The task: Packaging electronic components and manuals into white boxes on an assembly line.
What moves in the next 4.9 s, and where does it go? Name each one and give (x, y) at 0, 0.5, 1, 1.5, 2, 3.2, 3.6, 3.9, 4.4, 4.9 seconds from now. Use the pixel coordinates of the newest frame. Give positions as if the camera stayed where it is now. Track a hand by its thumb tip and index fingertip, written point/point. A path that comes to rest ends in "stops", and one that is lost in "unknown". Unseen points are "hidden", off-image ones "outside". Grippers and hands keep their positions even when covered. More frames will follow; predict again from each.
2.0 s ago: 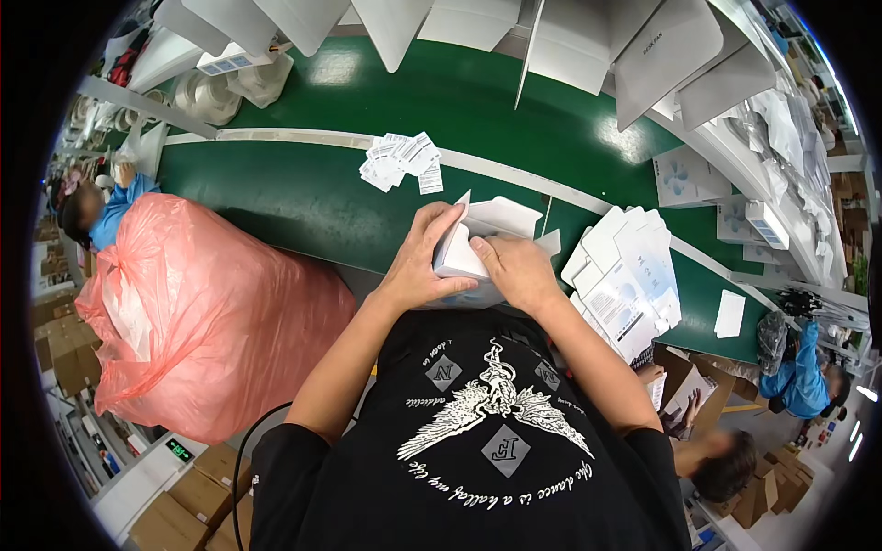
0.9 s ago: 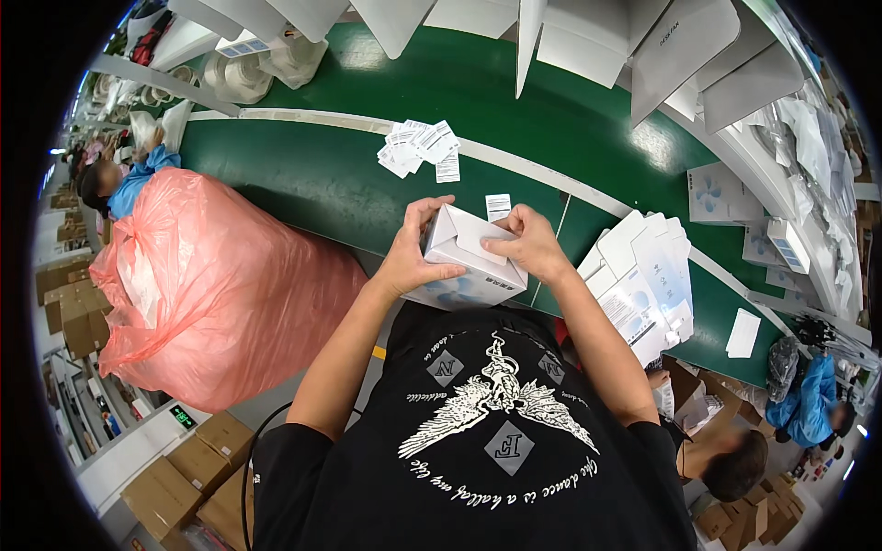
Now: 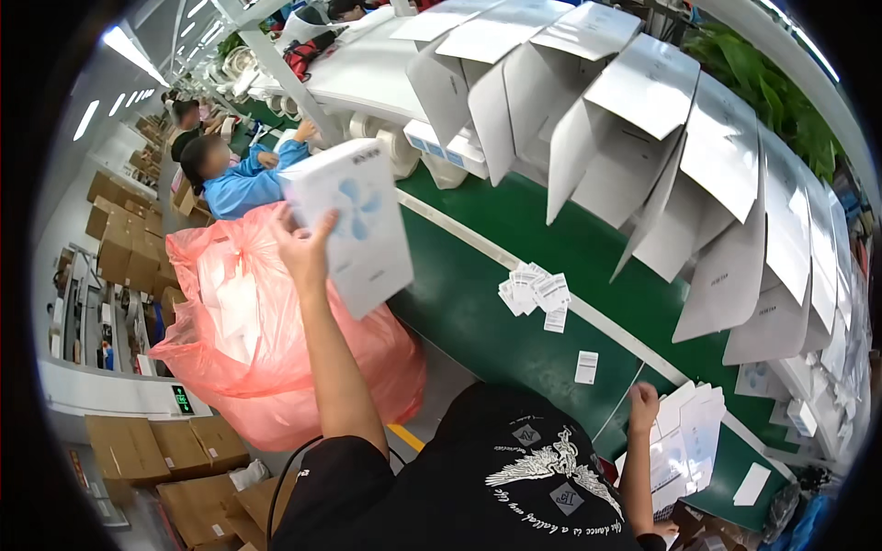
white fan box: (350, 223) (383, 6) hidden hidden hidden hidden hidden hidden hidden hidden
white fan box: (686, 444) (686, 444) (686, 452) (704, 449) (709, 433) (600, 409) (590, 407) (572, 418) (557, 411) (537, 368)
left hand: (332, 213)/(289, 201) outside/(373, 6) (312, 68)/(301, 72) (623, 455)/(664, 448) (661, 397)/(653, 384) (581, 415)/(603, 329) (555, 421)/(577, 370) (551, 415)/(564, 368) (544, 411)/(545, 339) (511, 386)/(508, 320)
right hand: (634, 387)/(636, 385) (624, 425)/(630, 422) (672, 450)/(707, 436) (702, 412)/(710, 409) (702, 417)/(721, 413) (614, 375)/(602, 390) (662, 391)/(663, 372) (606, 389)/(609, 364) (578, 383)/(577, 371) (561, 352)/(570, 346)

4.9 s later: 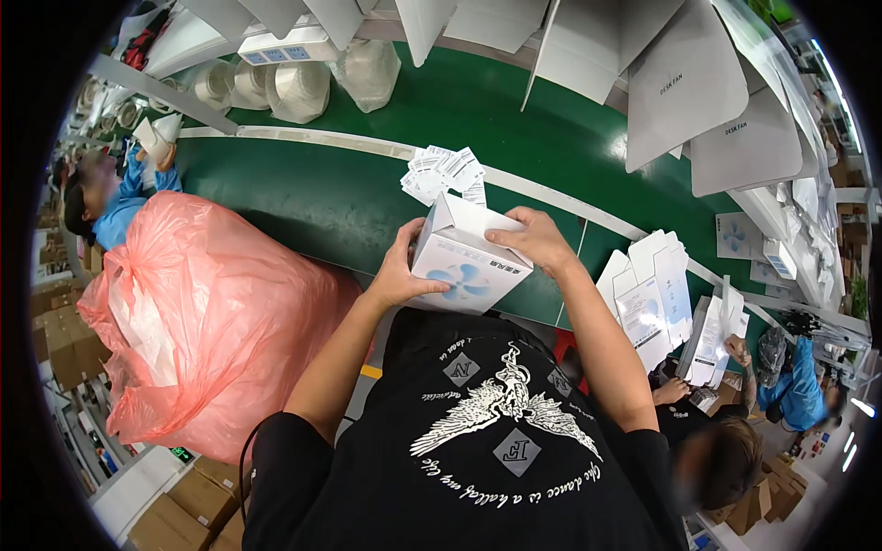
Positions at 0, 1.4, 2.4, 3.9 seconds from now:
white fan box: (650, 303) (666, 324) (703, 288) (532, 293)
left hand: (447, 288)/(421, 218) (147, 57)/(149, 86) (635, 265)/(635, 250) (528, 291)/(528, 231)
right hand: (491, 235)/(499, 226) (664, 326)/(680, 322) (682, 294)/(703, 279) (541, 278)/(554, 268)

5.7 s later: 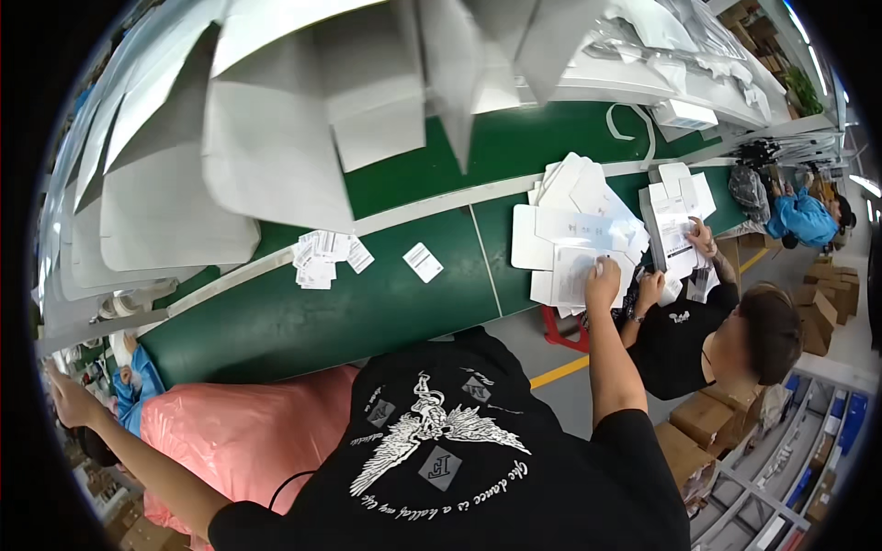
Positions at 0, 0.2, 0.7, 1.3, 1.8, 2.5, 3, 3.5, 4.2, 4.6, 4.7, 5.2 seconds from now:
white fan box: (576, 248) (586, 250) (566, 262) (468, 266) (376, 315) (393, 316) (440, 316) (439, 319) (221, 364) (216, 350) stops
white fan box: hidden hidden hidden (594, 235) (594, 235) (594, 235) (594, 235) (594, 235) (592, 240) (597, 246) (592, 244) (577, 257)
left hand: (63, 360)/(63, 362) (163, 370)/(170, 387) (527, 290)/(541, 268) (450, 248)/(416, 258) (421, 318)/(367, 216) (420, 327)/(385, 252) (441, 328)/(418, 288) (445, 332)/(401, 268) (198, 342)/(177, 343) (286, 353)/(268, 335) (358, 348)/(347, 329) (544, 264)/(543, 246)
right hand: (599, 276)/(605, 268) (590, 243)/(603, 225) (584, 200)/(593, 200) (523, 236)/(531, 225) (448, 272)/(453, 275) (430, 286)/(449, 285) (477, 258)/(466, 253) (456, 285)/(460, 277) (603, 252)/(622, 238) (601, 229)/(623, 202) (610, 226)/(631, 204) (619, 227)/(624, 213)

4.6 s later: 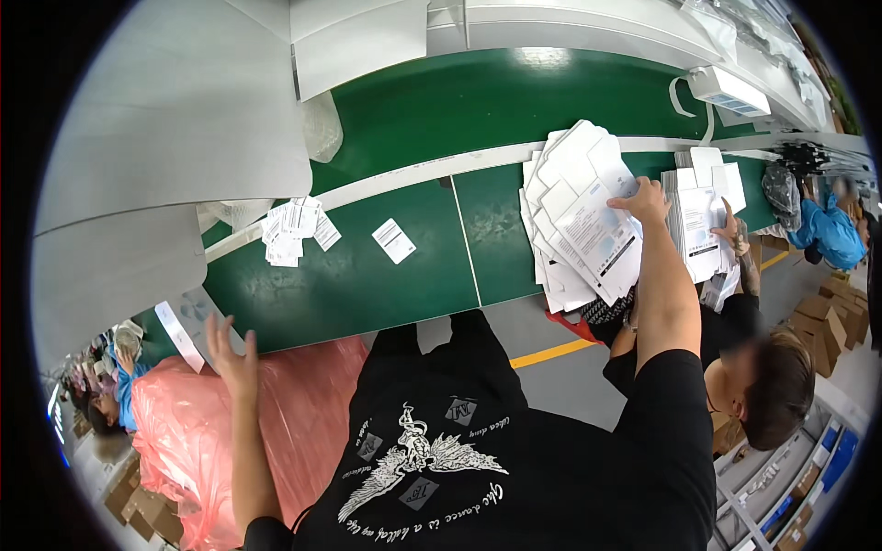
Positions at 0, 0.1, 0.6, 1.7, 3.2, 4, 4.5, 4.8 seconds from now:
white fan box: (604, 227) (597, 224) (559, 262) (337, 333) (226, 318) (206, 332) stops
white fan box: hidden hidden hidden (482, 286) (598, 196) (492, 196) (371, 291) (357, 312)
left hand: (246, 334)/(228, 318) (312, 333)/(300, 314) (512, 263)/(507, 243) (369, 356)/(329, 287) (228, 307)/(202, 289) (442, 211)/(411, 206) (393, 290)/(314, 188) (385, 322)/(326, 214)
right hand: (609, 209)/(639, 180) (621, 206)/(649, 184) (622, 223)/(632, 202) (368, 308)/(374, 301) (614, 202)/(642, 188) (541, 201)/(564, 171) (416, 269)/(434, 281) (376, 299)/(404, 306)

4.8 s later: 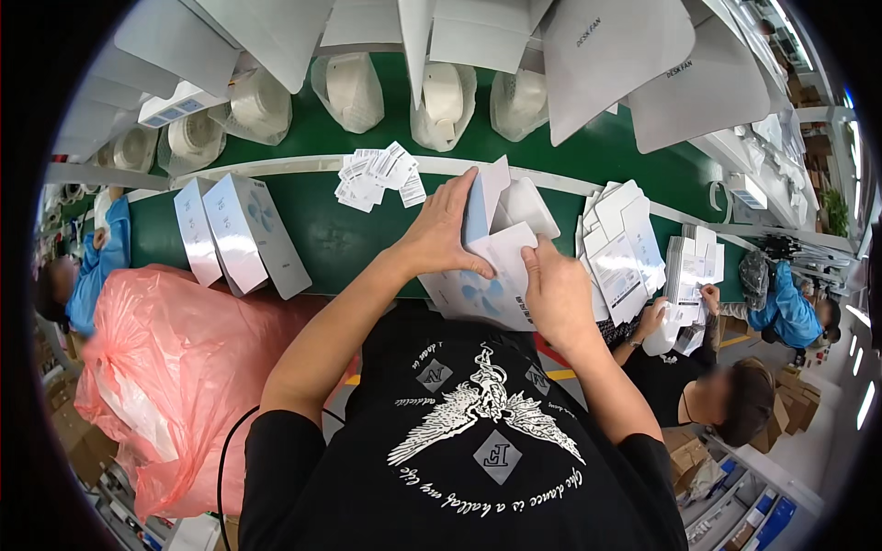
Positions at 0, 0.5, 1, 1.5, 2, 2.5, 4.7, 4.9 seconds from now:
white fan box: (489, 255) (488, 269) (480, 277) (500, 288) (305, 254) (272, 242) (259, 244) (259, 244)
white fan box: (624, 251) (624, 251) (624, 251) (624, 251) (609, 259) (622, 255) (476, 301) (490, 302)
left hand: (488, 277)/(472, 167) (470, 298)/(480, 234) (487, 283)/(483, 236) (483, 307)/(461, 238) (286, 232)/(242, 199) (261, 221)/(235, 183) (477, 315)/(484, 235) (467, 319)/(478, 251)
right hand: (522, 246)/(530, 261) (517, 265)/(522, 261) (532, 253)/(524, 245) (510, 264)/(520, 257) (624, 246)/(648, 238) (646, 247)/(663, 242) (495, 276)/(510, 289) (460, 286)/(459, 292)

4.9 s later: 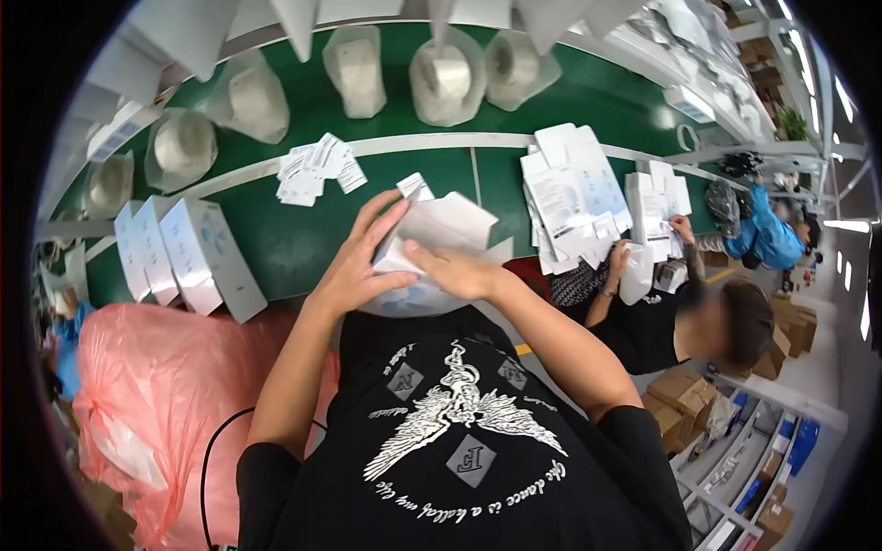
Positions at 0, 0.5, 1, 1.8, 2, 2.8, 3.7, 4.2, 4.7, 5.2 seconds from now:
white fan box: (434, 255) (412, 248) (374, 265) (392, 242) (383, 250) (474, 257) (501, 255) (546, 216) (559, 106) (558, 100)
small white paper cards: hidden hidden hidden (424, 205) (373, 245) hidden hidden hidden hidden hidden
white fan in plastic bag: (520, 69) (520, 69) (520, 69) (520, 69) (520, 69) (585, 149) (543, 194) hidden hidden hidden
left hand: (417, 279)/(411, 204) (393, 258)/(384, 227) (356, 270)/(331, 237) (325, 215)/(328, 222) (369, 178)/(357, 174) (446, 217)/(432, 223) (464, 200)/(452, 208) (453, 194)/(451, 204) (441, 251)/(430, 242) (435, 205)/(428, 198)
right hand: (404, 248)/(409, 260) (442, 220)/(432, 206) (421, 207)/(428, 202) (430, 231)/(433, 215) (457, 168)/(468, 154) (612, 183)/(627, 164) (531, 249)/(547, 198) (559, 220)/(569, 177) (580, 76)/(590, 64) (598, 201)/(630, 199)

